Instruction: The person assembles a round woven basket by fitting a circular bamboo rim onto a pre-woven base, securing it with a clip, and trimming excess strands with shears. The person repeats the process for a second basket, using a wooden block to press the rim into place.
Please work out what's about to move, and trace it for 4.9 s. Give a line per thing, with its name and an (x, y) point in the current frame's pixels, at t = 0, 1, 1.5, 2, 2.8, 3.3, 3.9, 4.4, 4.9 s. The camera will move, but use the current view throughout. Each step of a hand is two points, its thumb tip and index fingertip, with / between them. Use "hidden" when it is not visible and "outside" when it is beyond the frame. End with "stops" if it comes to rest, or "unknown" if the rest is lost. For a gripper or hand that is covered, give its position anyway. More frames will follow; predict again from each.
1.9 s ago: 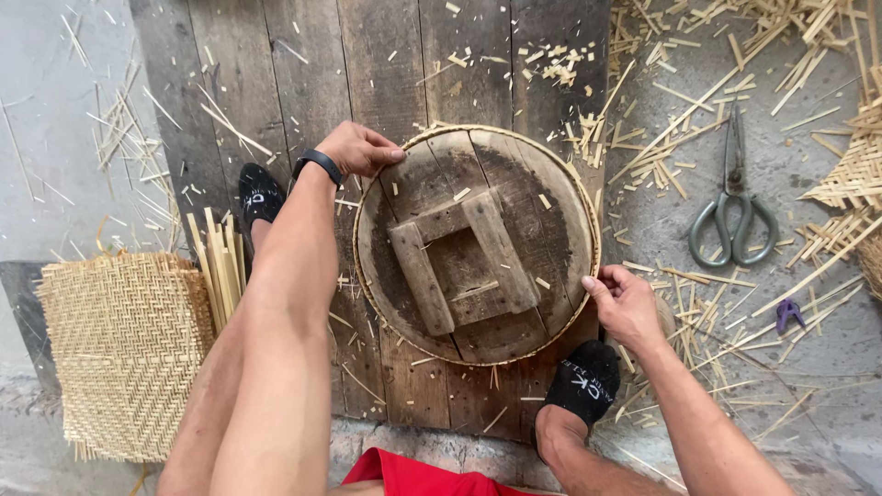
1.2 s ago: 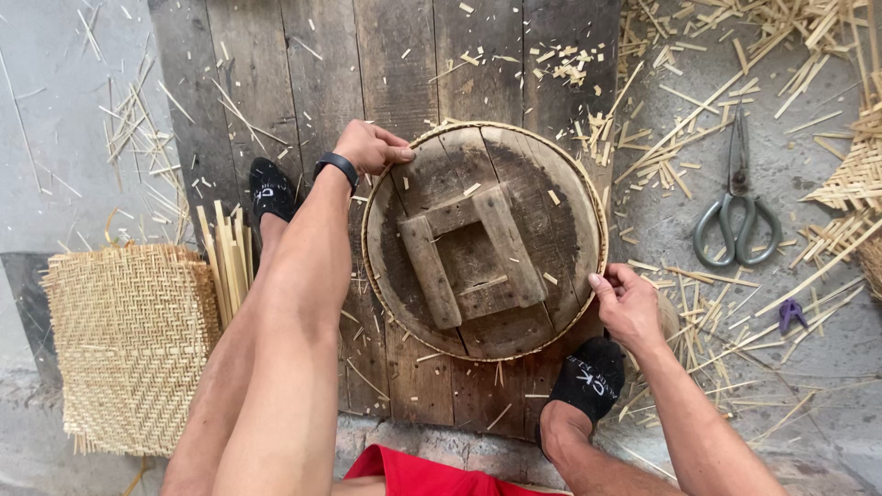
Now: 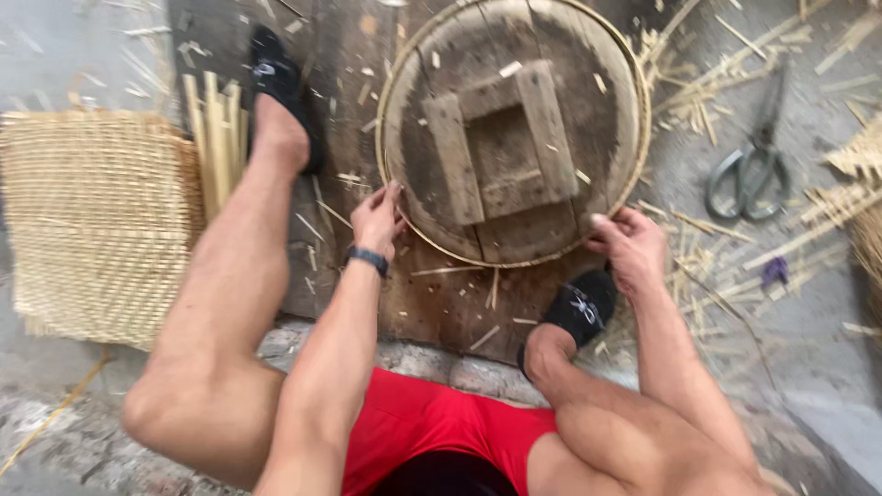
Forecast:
round wooden press block with handle: (510, 131) (510, 131) (510, 131) (510, 131) (510, 131) (496, 132) (865, 45) outside outside
round woven bamboo basket: (513, 130) (514, 121) (509, 130) (506, 131) (510, 123) (509, 131) (472, 139) (462, 166) (475, 154)
left hand: (395, 187)/(396, 188) (418, 210)/(426, 216) (438, 232)/(448, 242) (442, 237)/(449, 249) (414, 208)/(402, 206) (367, 188)/(396, 184) (368, 195)/(386, 187) (294, 107)/(298, 106) (331, 146)/(322, 149)
right hand: (599, 219)/(599, 213) (587, 225)/(590, 224) (574, 265)/(580, 249) (549, 257)/(555, 253) (486, 209)/(503, 164) (441, 176)/(477, 117) (811, 106)/(878, 39) (844, 52)/outside unknown

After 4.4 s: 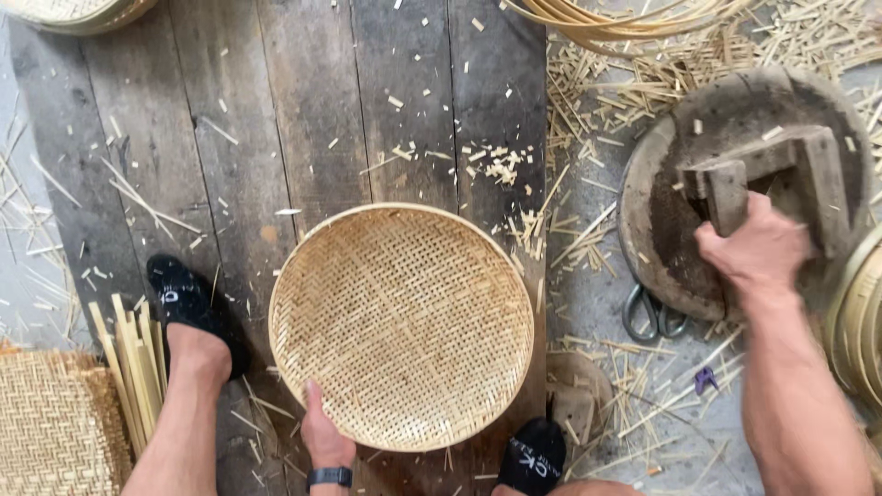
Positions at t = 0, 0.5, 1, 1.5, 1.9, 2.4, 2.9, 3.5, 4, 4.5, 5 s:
round wooden press block with handle: (744, 193) (726, 221) stops
round woven bamboo basket: (401, 327) (409, 320) (423, 290) (432, 329) (429, 334) (426, 352) (416, 350) (433, 341) (423, 335) (405, 347) (407, 342)
bamboo rim hoop: hidden hidden (487, 326) (450, 367) (432, 346) (427, 354) (413, 359) (431, 345) (417, 341) (405, 351) (403, 342)
small purple clip: (704, 379) (704, 379) (704, 379) hidden hidden hidden (712, 397) (462, 251) (422, 225) (389, 202) (389, 202)
left hand: (221, 324)/(229, 311) (263, 357)/(257, 351) (313, 346)/(309, 331) (360, 230)/(356, 221) (363, 245)/(362, 224) (351, 246)/(356, 236) (337, 258)/(339, 249) (356, 241)/(356, 229) (364, 229)/(365, 222) (386, 437)/(373, 397) (381, 474)/(362, 451)

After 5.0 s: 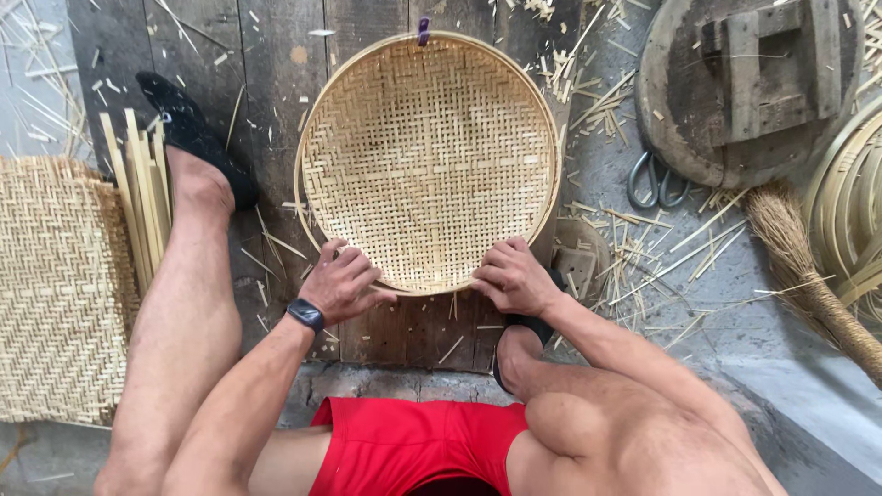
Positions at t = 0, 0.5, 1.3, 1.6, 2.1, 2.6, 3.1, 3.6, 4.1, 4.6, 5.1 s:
bamboo rim hoop: (426, 165) (433, 167) (433, 160) (430, 154) (431, 155) (427, 80) (421, 189) (414, 238) (418, 237) (422, 238) (422, 125)
small purple clip: (423, 30) (423, 30) (423, 30) (423, 30) (427, 35) (419, 154) stops
left hand: (392, 297)/(375, 276) (404, 288)/(375, 275) (402, 301)/(378, 278) (373, 154)/(360, 133) (351, 58)/(353, 49) (231, 78)/(224, 64) (448, 250)/(449, 201) (417, 297)/(419, 296) (419, 300)/(427, 294) (430, 303)/(433, 305) (258, 23)/(257, 5)
right hand: (477, 286)/(479, 277) (485, 280)/(480, 272) (481, 285)/(484, 264) (451, 119)/(458, 57) (429, 41)/outside (610, 185)/(598, 148) (501, 264)/(488, 216) (464, 304)/(444, 270) (460, 303)/(460, 271) (462, 306)/(466, 284) (652, 52)/(676, 31)

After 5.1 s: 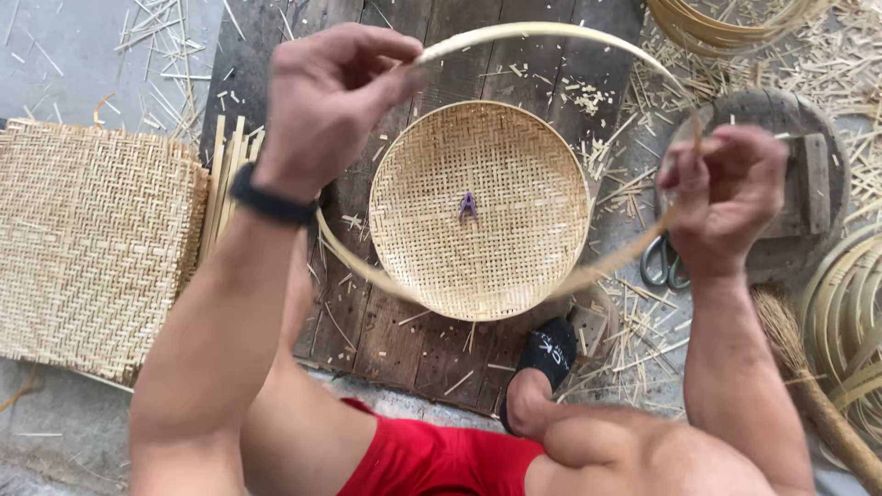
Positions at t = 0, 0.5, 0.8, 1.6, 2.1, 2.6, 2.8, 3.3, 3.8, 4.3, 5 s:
bamboo rim hoop: (507, 172) (474, 219) (479, 215) (485, 211) (481, 209) (478, 198) (475, 205) (473, 203) (473, 211) (474, 214) (478, 203)
small purple clip: (469, 207) (469, 207) (469, 207) (466, 194) (478, 106) (406, 120) stops
left hand: (415, 85)/(420, 74) (443, 124)/(446, 114) (447, 125)/(451, 110) (449, 119)/(454, 113) (452, 118)/(456, 116) (446, 163)/(441, 133) (414, 315)/(413, 284) (418, 307)/(409, 294) (427, 303)/(410, 294) (424, 312)/(412, 298) (432, 298)/(414, 291)
right hand: (679, 156)/(697, 145) (578, 198)/(583, 197) (580, 188)/(585, 189) (473, 202)/(465, 189) (490, 108)/(481, 104) (503, 255)/(508, 214) (511, 324)/(509, 305) (507, 312)/(507, 304) (511, 311)/(508, 305) (501, 317)/(500, 293) (512, 308)/(509, 295)

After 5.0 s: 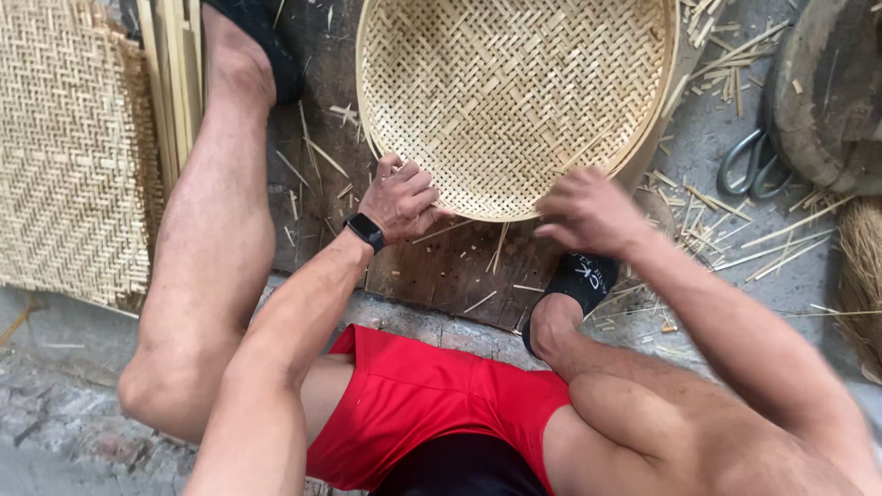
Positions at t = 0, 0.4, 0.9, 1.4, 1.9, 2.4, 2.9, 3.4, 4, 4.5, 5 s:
round woven bamboo basket: (515, 80) (514, 86) (509, 78) (551, 71) (530, 67) (526, 79) (526, 75) (524, 88) (517, 91) (515, 73) (515, 76)
bamboo rim hoop: (515, 80) (514, 86) (509, 78) (551, 73) (530, 67) (525, 76) (525, 72) (524, 87) (517, 90) (515, 72) (516, 76)
left hand: (451, 211)/(429, 201) (450, 207)/(432, 202) (447, 210)/(429, 200) (448, 181)/(421, 154) (458, 214)/(436, 189) (454, 224)/(433, 206) (455, 224)/(432, 207) (455, 231)/(426, 211) (458, 233)/(428, 214) (481, 231)/(452, 217) (479, 226)/(452, 212)
right hand: (550, 225)/(547, 208) (530, 218)/(536, 211) (542, 223)/(535, 209) (618, 200)/(615, 189) (575, 207)/(570, 198) outside outside outside (665, 72)/(685, 61) (651, 116)/(675, 111) (528, 225)/(529, 219)

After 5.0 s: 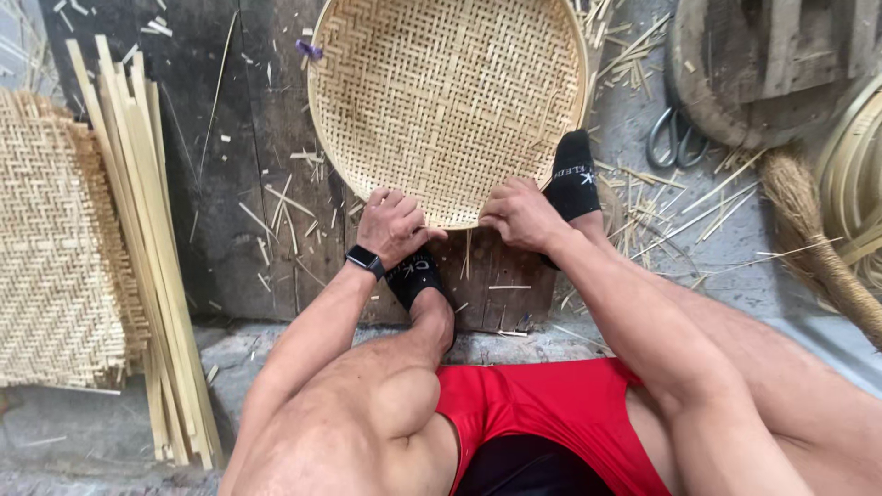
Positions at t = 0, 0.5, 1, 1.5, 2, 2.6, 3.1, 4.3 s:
round woven bamboo basket: (446, 94) (447, 105) (449, 95) (454, 92) (459, 108) (457, 111) (453, 110) (456, 136)
bamboo rim hoop: (446, 94) (447, 105) (449, 95) (454, 92) (459, 108) (457, 111) (453, 110) (456, 136)
left hand: (442, 235)/(414, 227) (441, 235)/(418, 227) (439, 237)/(414, 223) (419, 224)/(405, 219) (420, 225)/(408, 225) (414, 232)/(401, 218) (416, 227)/(409, 217) (413, 217)/(404, 213)
right hand: (487, 225)/(487, 219) (486, 227)/(485, 220) (487, 235)/(481, 222) (452, 234)/(449, 221) (460, 236)/(449, 227) (451, 236)/(455, 225) (441, 234)/(437, 222) (443, 225)/(443, 222)

